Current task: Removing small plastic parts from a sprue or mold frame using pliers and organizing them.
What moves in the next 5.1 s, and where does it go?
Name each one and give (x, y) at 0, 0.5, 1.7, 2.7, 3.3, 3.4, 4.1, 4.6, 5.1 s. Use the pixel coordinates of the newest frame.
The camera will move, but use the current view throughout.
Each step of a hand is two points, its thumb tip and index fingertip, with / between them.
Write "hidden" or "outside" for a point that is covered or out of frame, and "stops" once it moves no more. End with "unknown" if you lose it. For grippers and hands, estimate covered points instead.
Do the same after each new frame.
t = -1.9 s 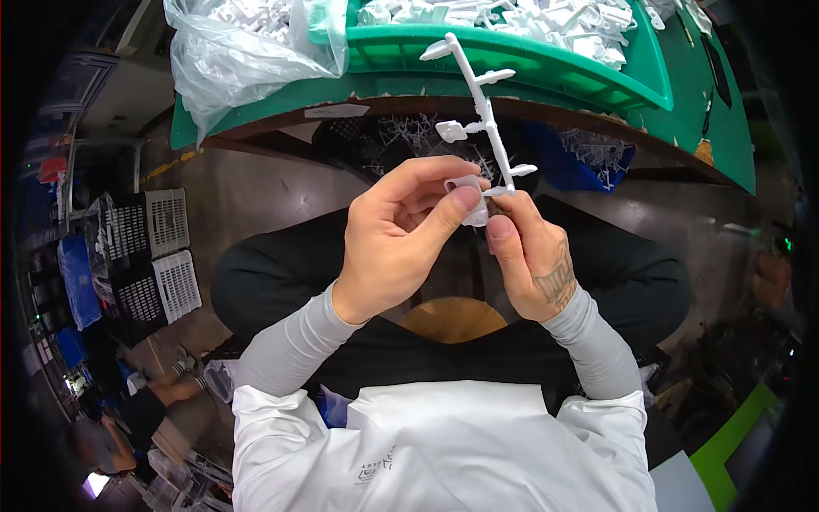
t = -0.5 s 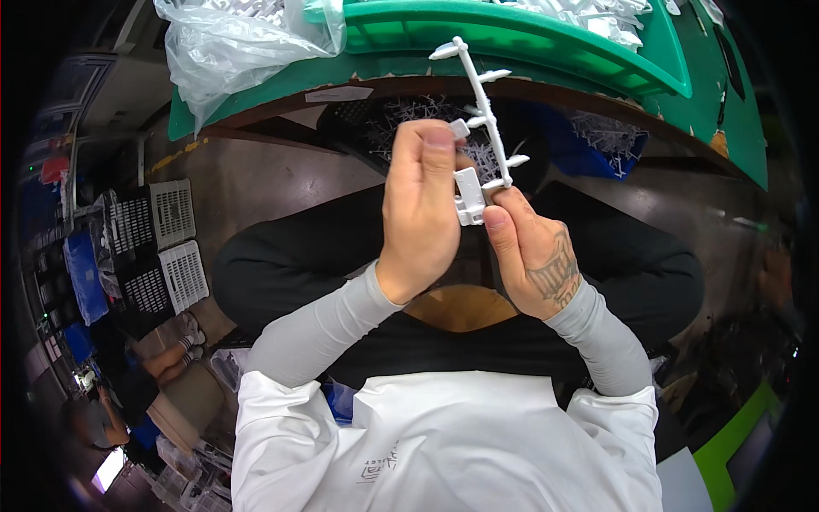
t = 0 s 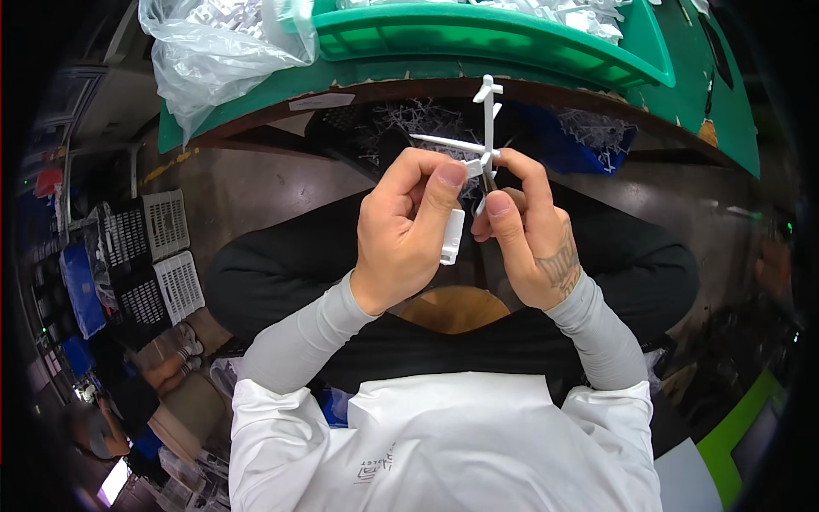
yellow-handled cutting pliers: (488, 189) (492, 193) hidden hidden (556, 171) (548, 171) (479, 201) (480, 200) (460, 208)
white plastic sprue: hidden hidden hidden hidden (507, 158) (493, 158) (472, 112) (475, 117) (461, 128)
rectangular white plastic part: (452, 237) (452, 240) (394, 158) hidden hidden hidden hidden hidden hidden
small white plastic part: (471, 168) (477, 176) (406, 66) hidden hidden hidden hidden hidden hidden
rectangular white plastic part: hidden hidden hidden hidden (462, 236) (457, 234) (458, 200) (461, 204) (448, 214)
small white plastic part: hidden hidden hidden hidden (478, 163) (462, 176) (425, 135) (432, 140) (420, 147)
left hand: (454, 167)/(457, 176) (465, 183)/(459, 187) (383, 68)/(384, 77) unknown
right hand: (493, 198)/(497, 160) (504, 199)/(499, 163) (504, 173)/(507, 156) (472, 207)/(474, 196) (498, 181)/(514, 149) (491, 176)/(507, 147) (481, 213)/(473, 204) (482, 210)/(469, 196) (465, 217)/(467, 222)

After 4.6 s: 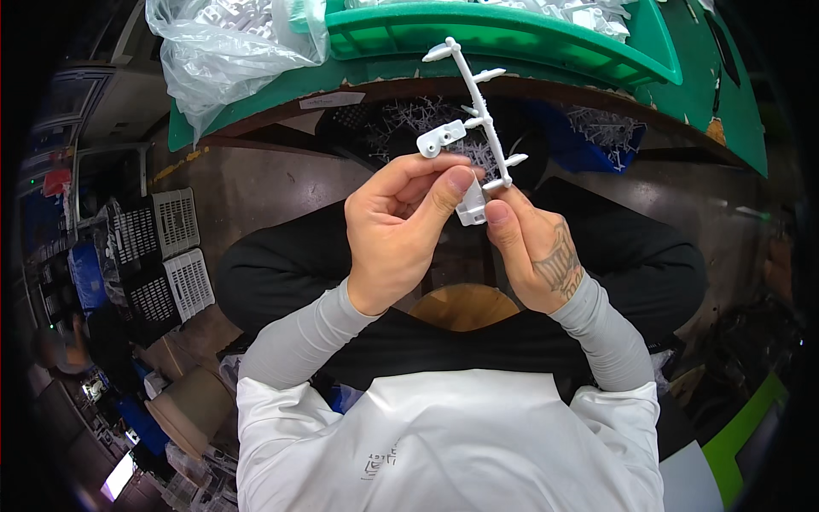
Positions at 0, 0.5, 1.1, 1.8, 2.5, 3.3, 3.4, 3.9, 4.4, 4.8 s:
yellow-handled cutting pliers: (490, 197) (470, 206) (494, 186) (503, 189) (502, 174) (462, 204) (457, 212) (427, 231) (430, 222) (531, 173)
white plastic sprue: (484, 115) (471, 126) (498, 153) (511, 162) (504, 156) hidden hidden hidden hidden hidden
rectangular white plastic part: (471, 201) (458, 211) (458, 238) (463, 251) (460, 240) hidden hidden hidden hidden hidden
small white plastic part: (442, 138) (430, 145) (473, 168) (492, 186) (488, 178) hidden hidden hidden hidden hidden
small white plastic part: outside outside outside outside outside outside outside outside (672, 21) (640, 24)
left hand: (464, 180)/(464, 163) (439, 152)/(439, 148) (463, 170)/(472, 173) (483, 188)/(489, 196) (479, 182)/(485, 186) unknown
right hand: (491, 207)/(478, 193) (475, 215)/(477, 219) (502, 191)/(508, 151) (508, 188)/(504, 165) (507, 183)/(503, 160) (469, 218)/(479, 212) (466, 225)/(474, 219) (439, 247)/(435, 231) (439, 229)/(440, 222) (546, 156)/(520, 134)

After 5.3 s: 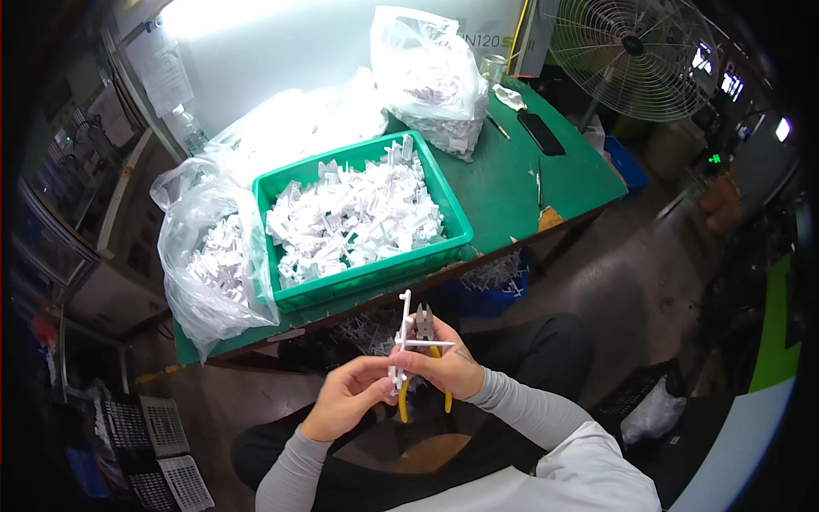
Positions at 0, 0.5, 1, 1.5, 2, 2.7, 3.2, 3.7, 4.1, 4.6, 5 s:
yellow-handled cutting pliers: (425, 340) (397, 358) (398, 361) (399, 361) (401, 358) (403, 355) (402, 355) (401, 357) (405, 358) (405, 356) (407, 349)
white plastic sprue: (403, 339) (375, 303) (379, 310) (378, 312) (360, 328) (396, 328) (401, 334) (399, 336) (404, 339) stops
rectangular white plastic part: (395, 379) (376, 352) (380, 361) (381, 361) (370, 372) (380, 389) (377, 395) (376, 395) (380, 399) (383, 399) (389, 394)
small white plastic part: (391, 265) (345, 319) (350, 330) (351, 331) (343, 341) (378, 344) (384, 352) (381, 351) (387, 354) stops
left hand: (389, 385)/(396, 363) (373, 359)/(367, 338) (381, 366)/(375, 348) (382, 365)/(376, 349) (343, 349)/(351, 348) (383, 353)/(388, 350) (383, 360)/(389, 362) (377, 358)/(387, 361) (383, 363)/(394, 365) (388, 363)/(398, 364) (395, 360)/(403, 363)
right hand: (400, 354)/(401, 332) (405, 360)/(391, 353) (401, 362)/(390, 356) (401, 362)/(392, 358) (386, 380)/(384, 374) (408, 359)/(409, 314) (405, 358)/(409, 314) (408, 358)/(406, 324) (410, 356)/(407, 328) (411, 353)/(406, 329) (411, 350)/(405, 330)

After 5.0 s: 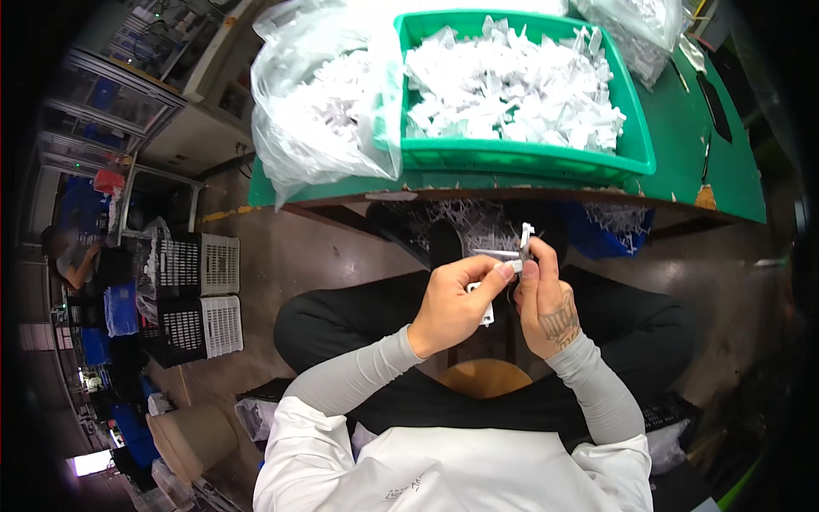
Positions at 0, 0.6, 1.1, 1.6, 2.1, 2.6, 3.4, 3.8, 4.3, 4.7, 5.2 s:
yellow-handled cutting pliers: (523, 262) (526, 278) (510, 313) (481, 325) (476, 314) (477, 288) (527, 266) (585, 243) (523, 277) (513, 284) (510, 279)
white plastic sprue: (523, 251) (522, 234) hidden hidden hidden hidden hidden hidden hidden hidden hidden
white plastic sprue: hidden hidden hidden hidden hidden (556, 10) (489, 256) (539, 233) (501, 186) (508, 195) (509, 198)
rectangular white plastic part: (482, 307) (459, 283) hidden hidden hidden hidden hidden hidden hidden hidden hidden
small white plastic part: (512, 266) (488, 232) hidden hidden hidden hidden hidden hidden hidden hidden hidden
left hand: (507, 271)/(512, 276) (482, 233)/(493, 240) (279, 9)/(279, 10) (547, 35)/(539, 31) (554, 50)/(543, 41) (521, 22)/(514, 18) (480, 249)/(489, 233) (492, 252)/(504, 235) (465, 243)/(479, 227) (471, 248)/(485, 235) (480, 260)/(483, 241)
right hand: (529, 265)/(529, 239) (528, 242)/(515, 235) (485, 270)/(484, 265) (459, 298)/(453, 306) (456, 320)/(462, 314) (456, 291)/(470, 298) (478, 270)/(512, 262) (528, 261)/(562, 247) (525, 283)/(511, 270) (512, 288)/(500, 277) (510, 287)/(501, 277)

